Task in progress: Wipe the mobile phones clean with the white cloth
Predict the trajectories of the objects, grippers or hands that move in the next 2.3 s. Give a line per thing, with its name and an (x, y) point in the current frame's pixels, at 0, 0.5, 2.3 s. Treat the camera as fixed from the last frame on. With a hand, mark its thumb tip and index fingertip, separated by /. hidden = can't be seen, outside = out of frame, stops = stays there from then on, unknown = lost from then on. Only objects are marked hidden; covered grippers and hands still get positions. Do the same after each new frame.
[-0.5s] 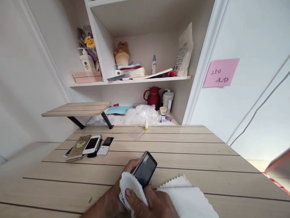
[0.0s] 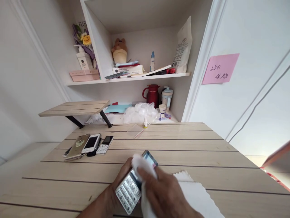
white cloth: (174, 193) (170, 191) (155, 191)
right hand: (146, 185)/(137, 174) (153, 176)/(146, 159) (153, 179)/(143, 163)

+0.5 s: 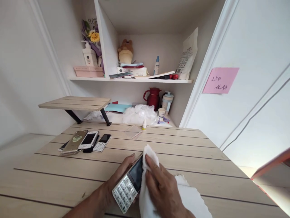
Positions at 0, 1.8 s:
white cloth: (165, 193) (151, 192)

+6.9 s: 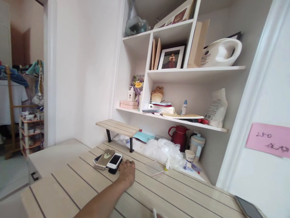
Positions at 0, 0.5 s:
small white keypad phone: (133, 179) (152, 193)
left hand: (137, 169)/(135, 164) (153, 183)/(155, 188)

